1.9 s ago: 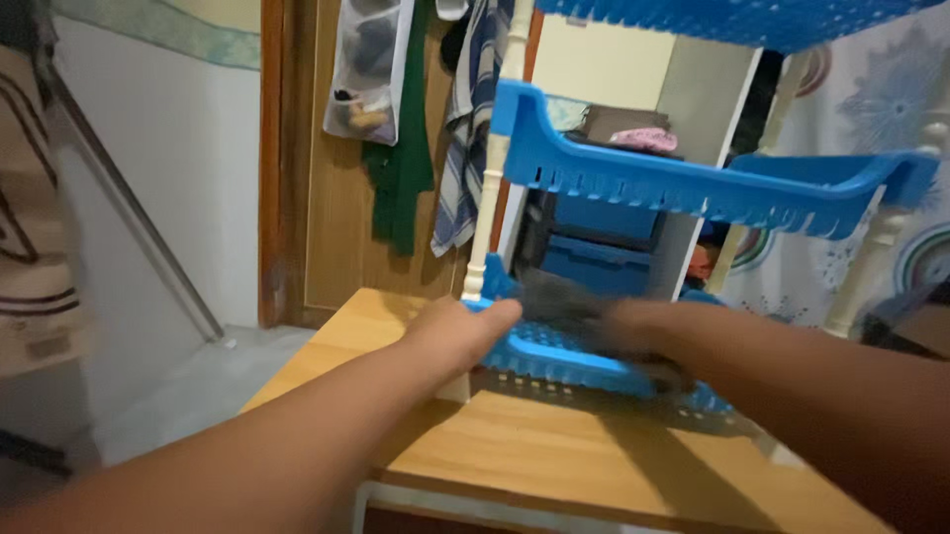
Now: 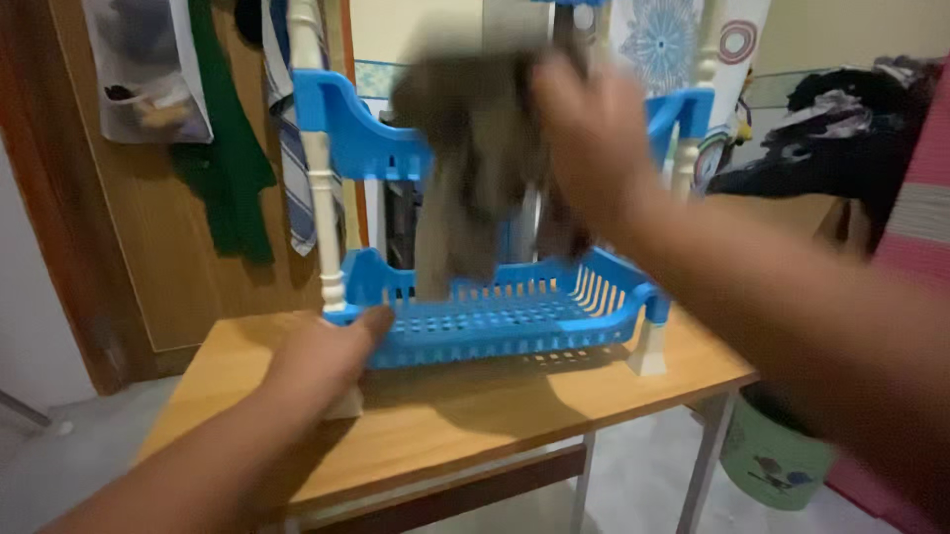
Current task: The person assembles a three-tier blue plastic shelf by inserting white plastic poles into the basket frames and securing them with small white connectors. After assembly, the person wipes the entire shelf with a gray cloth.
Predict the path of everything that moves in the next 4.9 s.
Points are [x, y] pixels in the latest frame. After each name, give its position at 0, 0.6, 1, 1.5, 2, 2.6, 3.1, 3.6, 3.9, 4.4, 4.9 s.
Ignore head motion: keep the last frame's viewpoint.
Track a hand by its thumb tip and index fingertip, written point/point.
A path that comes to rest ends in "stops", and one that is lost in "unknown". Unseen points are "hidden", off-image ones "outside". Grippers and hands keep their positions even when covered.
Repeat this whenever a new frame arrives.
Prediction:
gray cloth: [482, 163] [580, 170] [551, 137] [477, 134] [628, 30] [554, 30] [530, 19] outside outside outside outside
blue plastic tiered shelf with white poles: [497, 104] [497, 79] [569, 128] [575, 105] [551, 72] [540, 117] [546, 115] [549, 119] [540, 124] [541, 121] [536, 113]
left hand: [383, 316]/[365, 349] [397, 312]/[381, 335] [391, 127]/[295, 108] outside/[369, 39] [334, 13]/[334, 77] outside outside outside outside outside outside
right hand: [543, 97]/[538, 136] [512, 109]/[485, 120] [561, 73]/[541, 95] [440, 91]/[446, 127] outside [507, 3]/[509, 32] [518, 14]/[532, 13] outside outside outside [492, 1]/outside

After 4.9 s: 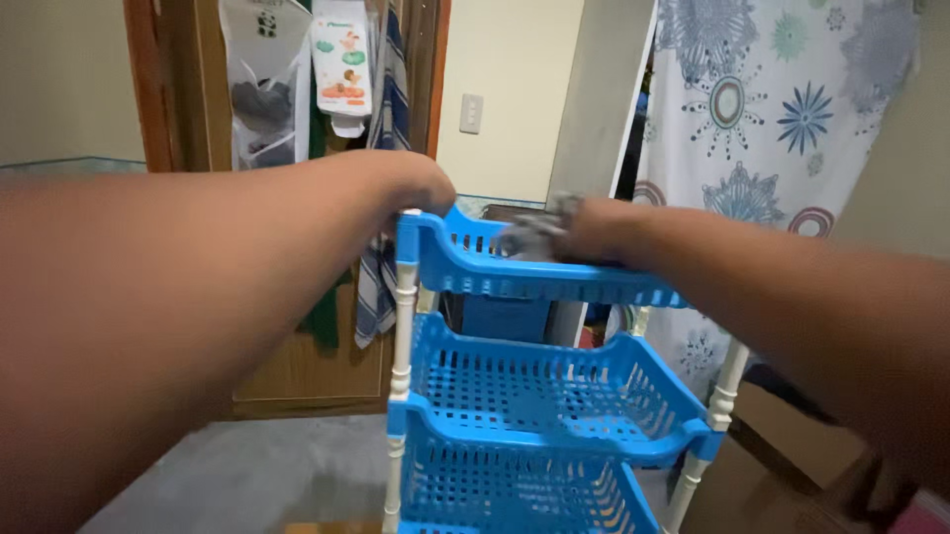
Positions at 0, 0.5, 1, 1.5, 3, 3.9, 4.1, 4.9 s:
gray cloth: [540, 233] [575, 241] [614, 183] [468, 202] [426, 162] [543, 212] [539, 219] [508, 344]
blue plastic tiered shelf with white poles: [542, 438] [551, 445] [564, 450] [543, 443] [538, 427] [546, 426] [552, 431] [569, 411]
left hand: [460, 158]/[462, 189] [460, 155]/[460, 186] [466, 151]/[466, 181] [462, 149]/[460, 179] [449, 183]/[467, 205] [459, 175]/[471, 201] [458, 171]/[472, 197] [469, 304]/[460, 305]
right hand: [550, 253]/[563, 233] [594, 254]/[605, 244] [617, 171]/[647, 170] [480, 244]/[469, 226] [457, 172]/[439, 175] [513, 214]/[511, 213] [484, 215]/[485, 220] [540, 359]/[512, 319]

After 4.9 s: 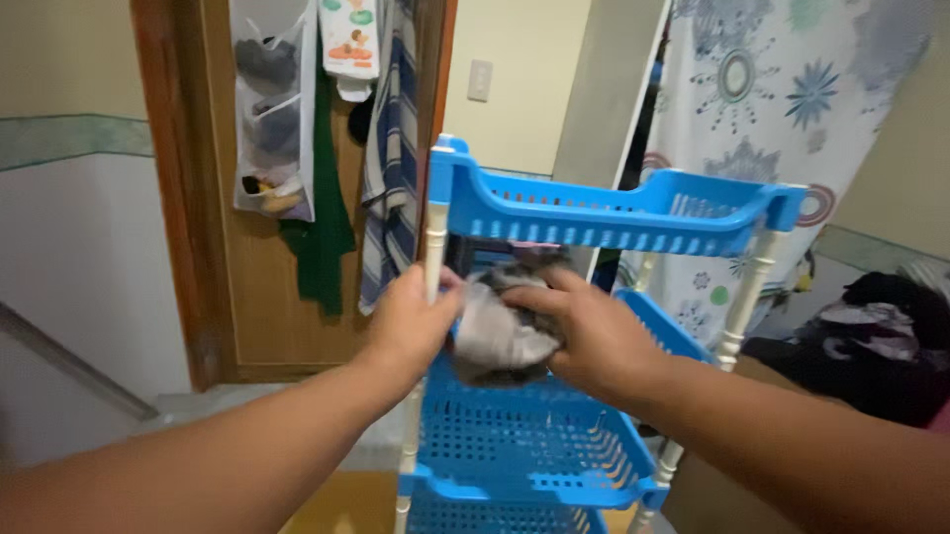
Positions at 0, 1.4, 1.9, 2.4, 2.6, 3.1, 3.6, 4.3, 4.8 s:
gray cloth: [502, 326] [564, 325] [517, 281] [570, 356] [645, 336] [611, 248] [645, 227] [582, 230] [707, 184]
blue plastic tiered shelf with white poles: [561, 393] [562, 404] [562, 400] [569, 389] [556, 405] [559, 412] [546, 414] [564, 389] [577, 398]
left hand: [464, 285]/[454, 285] [464, 288]/[473, 302] [458, 284]/[443, 266] [459, 281]/[435, 271] [463, 291]/[383, 220] [515, 234]/[507, 199] [504, 235]/[502, 218] [512, 254]/[494, 229] [509, 252]/[497, 225]
right hand: [534, 342]/[507, 301] [534, 342]/[535, 336] [518, 298]/[518, 281] [553, 340]/[526, 319] [670, 281]/[625, 264] [570, 188]/[575, 183] [579, 217]/[585, 213] [516, 222]/[513, 216] [654, 169]/[650, 166]

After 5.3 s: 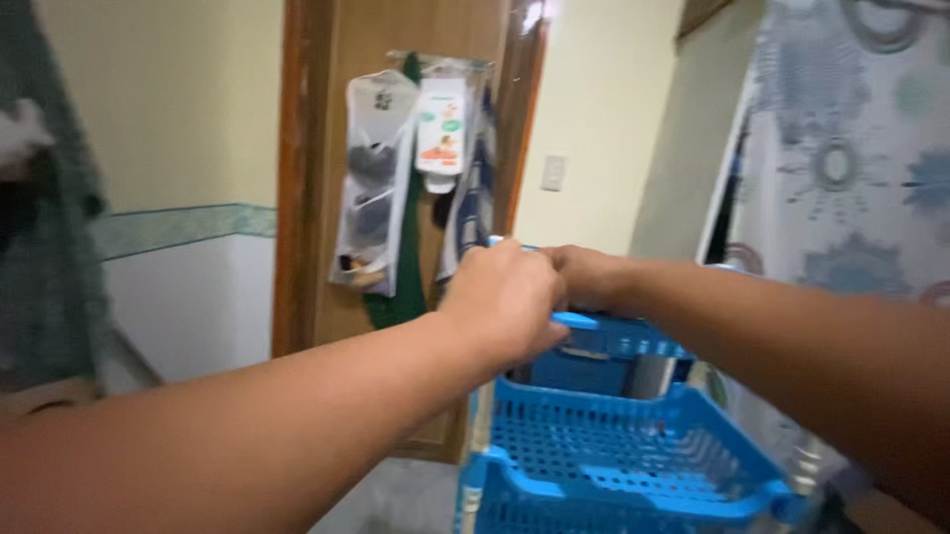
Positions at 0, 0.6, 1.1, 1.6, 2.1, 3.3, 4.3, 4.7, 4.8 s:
gray cloth: [795, 276] [829, 279] [822, 458] [868, 361] [891, 336] [613, 410] [596, 393] [563, 265] [553, 256]
left hand: [554, 330]/[542, 308] [715, 342]/[674, 327] [711, 334]/[676, 322] [703, 334]/[674, 323] [693, 340]/[669, 320] [526, 247]/[534, 274] stops
right hand: [528, 293]/[513, 277] [841, 250]/[835, 245] [854, 415]/[864, 423] [898, 338]/[861, 347] [948, 289]/[924, 316] [625, 386]/[615, 386] [590, 389]/[586, 368] [550, 267]/[547, 240] [538, 304]/[538, 278]

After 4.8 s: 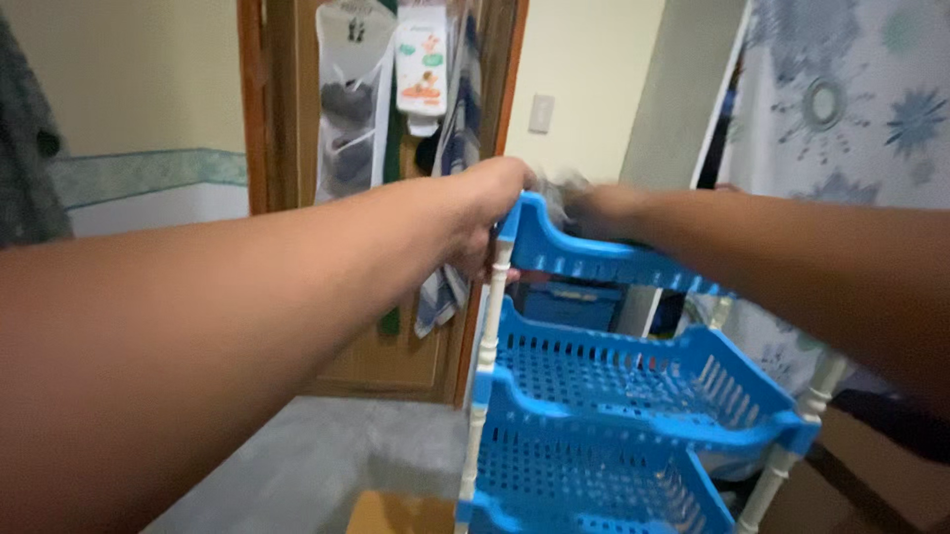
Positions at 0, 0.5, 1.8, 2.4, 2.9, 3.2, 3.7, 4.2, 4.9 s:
gray cloth: [561, 203] [644, 237] [586, 226] [615, 229] [638, 231] [642, 178] [608, 373] [602, 414] [684, 369]
blue plastic tiered shelf with white poles: [623, 430] [628, 428] [625, 433] [640, 433] [624, 427] [633, 444] [643, 432] stops
left hand: [539, 195]/[546, 220] [543, 199]/[547, 221] [549, 195]/[556, 217] [556, 198]/[561, 218] [548, 193]/[561, 214] [547, 176]/[563, 211] [531, 350]/[519, 327] [538, 357]/[523, 334] [540, 381]/[530, 336]
right hand: [547, 254]/[544, 227] [630, 252]/[626, 237] [586, 239]/[588, 238] [579, 224]/[576, 228] [632, 238]/[637, 234] [657, 191]/[641, 165] [639, 393]/[621, 367] [562, 369]/[556, 366] [668, 360]/[657, 358]

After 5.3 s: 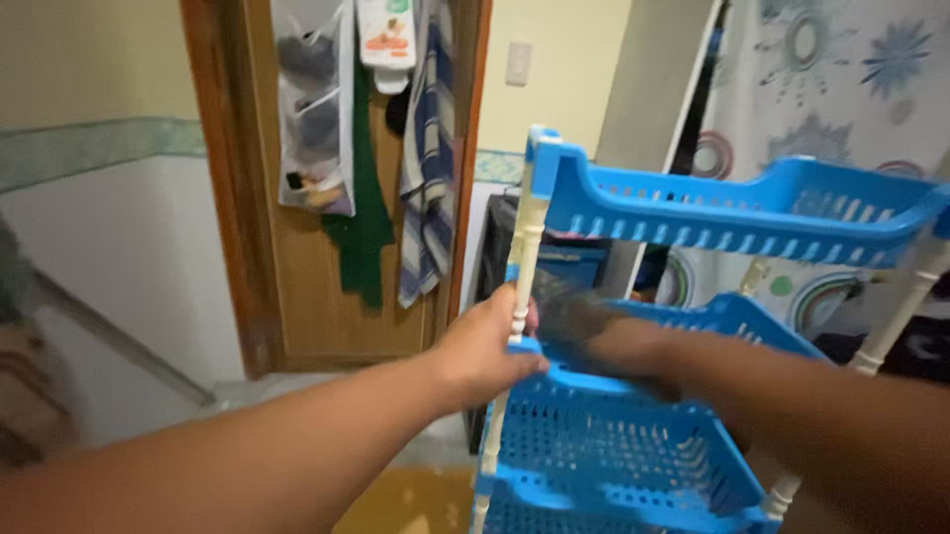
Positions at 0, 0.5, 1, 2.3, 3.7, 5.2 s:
gray cloth: [576, 319] [665, 336] [628, 389] [540, 424] [633, 429] [553, 429]
blue plastic tiered shelf with white poles: [653, 408] [655, 395] [633, 398] [626, 394] [624, 391] [633, 392]
left hand: [546, 368]/[531, 321] [547, 358]/[532, 314] [555, 350]/[538, 309] [570, 346]/[534, 305] [571, 340]/[537, 303] [562, 336]/[535, 294]
right hand: [583, 346]/[594, 349] [654, 347]/[643, 330] [661, 480]/[630, 412] [542, 418]/[531, 409] [617, 438]/[608, 416] [547, 436]/[538, 426]

